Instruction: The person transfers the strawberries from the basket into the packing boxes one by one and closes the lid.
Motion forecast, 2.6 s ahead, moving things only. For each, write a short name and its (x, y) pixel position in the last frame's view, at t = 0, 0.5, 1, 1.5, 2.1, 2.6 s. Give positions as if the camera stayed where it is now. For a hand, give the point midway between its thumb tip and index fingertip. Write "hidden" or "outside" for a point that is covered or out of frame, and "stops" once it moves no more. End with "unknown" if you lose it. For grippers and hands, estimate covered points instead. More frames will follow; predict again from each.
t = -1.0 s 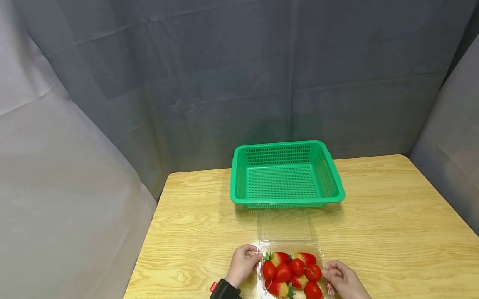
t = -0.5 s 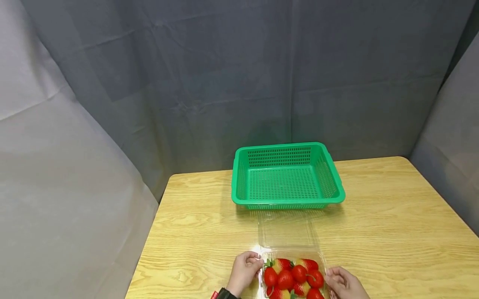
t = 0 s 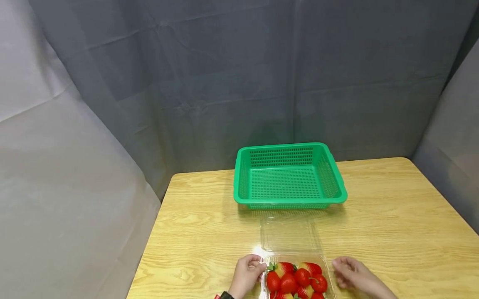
clear plastic clamshell box of strawberries: (296, 277) (296, 276) (297, 278) (296, 270) (292, 253) (292, 251)
left hand: (271, 260) (272, 259) (272, 263) (271, 251) (267, 247) (270, 258)
right hand: (335, 259) (316, 217) (325, 216) (333, 233) (330, 268) (325, 258)

